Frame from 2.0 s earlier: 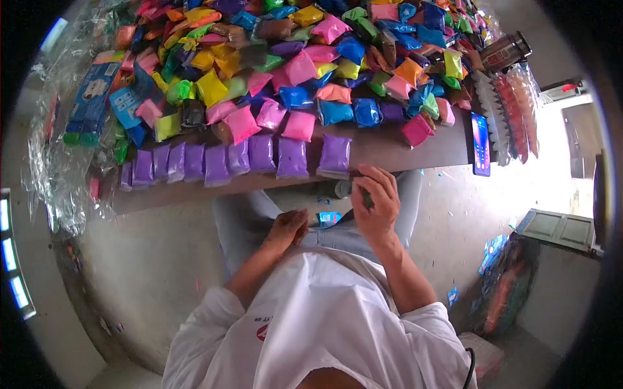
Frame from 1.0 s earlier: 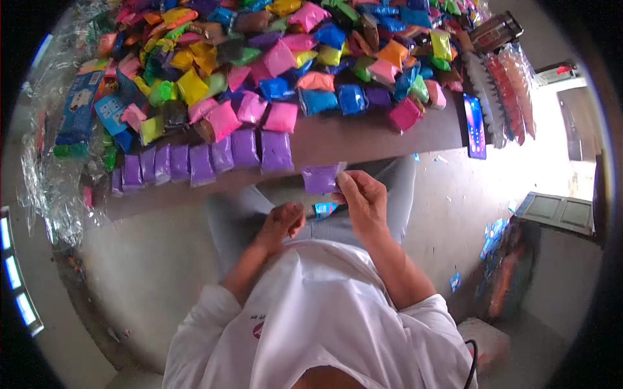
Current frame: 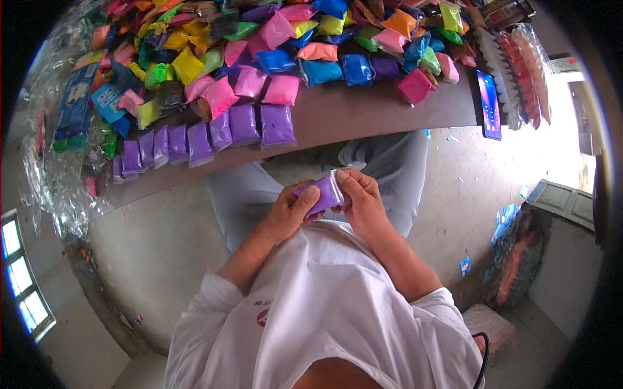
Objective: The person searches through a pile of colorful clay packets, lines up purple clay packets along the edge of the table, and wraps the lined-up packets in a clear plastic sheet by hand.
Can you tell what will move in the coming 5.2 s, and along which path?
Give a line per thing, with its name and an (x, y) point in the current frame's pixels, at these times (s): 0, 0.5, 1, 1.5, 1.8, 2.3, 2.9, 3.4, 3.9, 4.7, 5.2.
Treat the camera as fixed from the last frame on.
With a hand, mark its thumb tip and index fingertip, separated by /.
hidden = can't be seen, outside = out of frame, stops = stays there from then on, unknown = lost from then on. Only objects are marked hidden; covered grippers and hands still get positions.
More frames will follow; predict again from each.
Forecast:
purple clay packet: (321, 194) (319, 195) (350, 127) (303, 108) (303, 108) (303, 108) (303, 108) (303, 108) (303, 108) (311, 115) (307, 113)
purple clay packet: (277, 126) (277, 126) (277, 126) (277, 126) (272, 125) (284, 138) (293, 137) (274, 123) stops
pink clay packet: (281, 89) (281, 89) (281, 89) (281, 89) (281, 89) (281, 89) (281, 89) (281, 89) (277, 74) (282, 79) (282, 79)
left hand: (315, 188)/(326, 202) (317, 189)/(324, 202) (322, 190)/(317, 207) (308, 188)/(307, 198) (305, 187)/(305, 197) (306, 186)/(307, 194) (305, 185)/(306, 194) (304, 184)/(304, 192) (306, 184)/(307, 193) (307, 183)/(306, 191) (301, 178)/(305, 190)
right hand: (341, 173)/(331, 185) (330, 186)/(329, 183) (356, 143)/(364, 129) (308, 157)/(309, 144) (275, 162)/(267, 123) (287, 157)/(281, 135) (306, 148)/(307, 138) (279, 145)/(276, 134) (273, 82)/(271, 68) (321, 133)/(318, 111) (323, 131)/(323, 112)

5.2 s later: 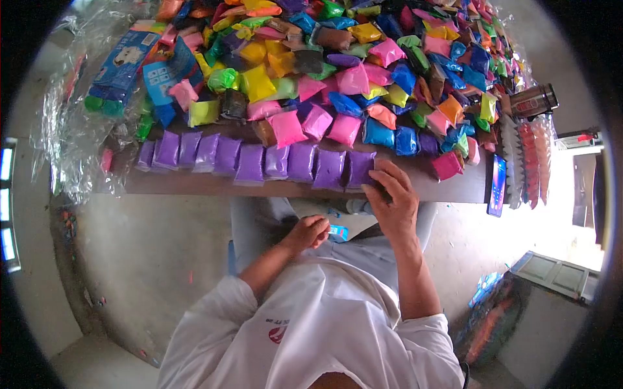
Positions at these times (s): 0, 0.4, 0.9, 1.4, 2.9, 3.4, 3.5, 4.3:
left hand: (326, 220)/(326, 232) (326, 219)/(326, 231) (327, 221)/(324, 232) (328, 222)/(325, 233) (332, 244)/(333, 238) (326, 266)/(328, 259) (324, 278)/(325, 271) (376, 266)/(370, 261)
right hand: (370, 189)/(375, 173) (363, 180)/(366, 167) (357, 191)/(370, 167) (367, 186)/(378, 172) (298, 255)/(303, 231) (303, 262)/(306, 247) (304, 265)/(304, 250) (366, 271)/(369, 274)

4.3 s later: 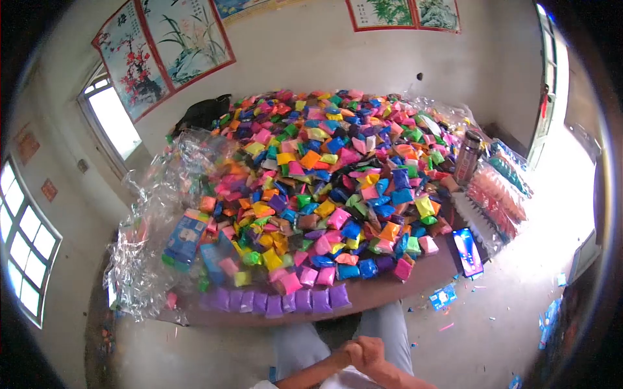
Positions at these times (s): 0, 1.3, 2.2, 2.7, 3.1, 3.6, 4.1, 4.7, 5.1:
magenta clay packet: (403, 268) (403, 268) (403, 268) (403, 268) (401, 265) (408, 261) (420, 253) (423, 251) (429, 240)
pale pink clay packet: (428, 245) (428, 245) (428, 245) (428, 245) (428, 245) (428, 245) (428, 245) (422, 242) (422, 231)
left hand: (375, 355)/(373, 355) (325, 331)/(329, 339) (305, 325)/(303, 323) (273, 331)/(269, 326) (281, 328)/(275, 321) unknown
right hand: (348, 349)/(352, 351) (373, 312)/(376, 312) (402, 313)/(397, 314) (408, 280)/(414, 274) (396, 270)/(408, 256) (403, 265)/(416, 253) (412, 256)/(421, 239) (414, 250)/(424, 244) (421, 236)/(429, 230)

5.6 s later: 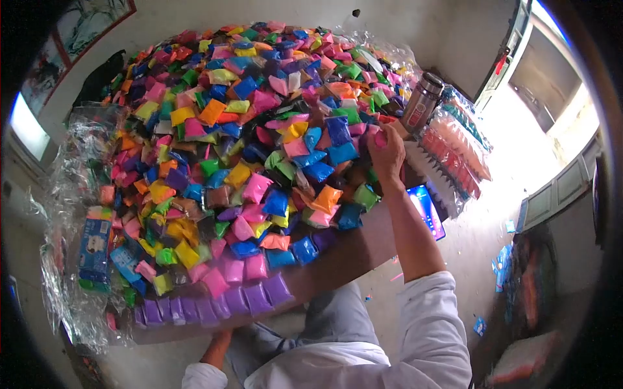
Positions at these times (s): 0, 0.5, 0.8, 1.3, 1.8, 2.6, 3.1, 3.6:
right hand: (373, 133)/(383, 125) (359, 102)/(370, 93) (312, 115)/(318, 91) (302, 128)/(298, 112) (293, 120)/(293, 111) (419, 173)/(429, 158) (410, 165)/(413, 165) (398, 151)/(402, 134)

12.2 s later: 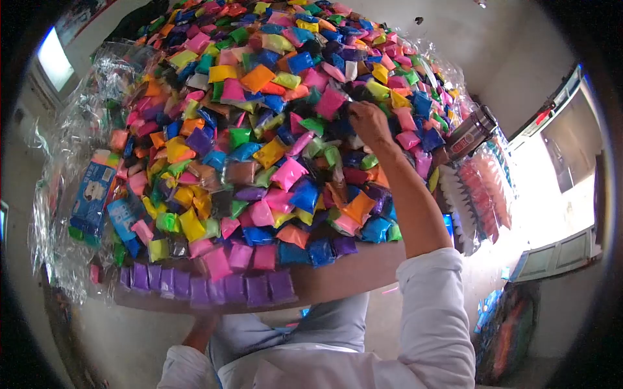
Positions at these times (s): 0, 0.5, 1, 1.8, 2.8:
bright pink clay packet: (330, 102) (327, 128) hidden hidden hidden
right hand: (352, 117)/(350, 112) (331, 136)/(325, 116) (362, 112)/(364, 107) (364, 115)/(358, 103) (361, 138)/(358, 133)

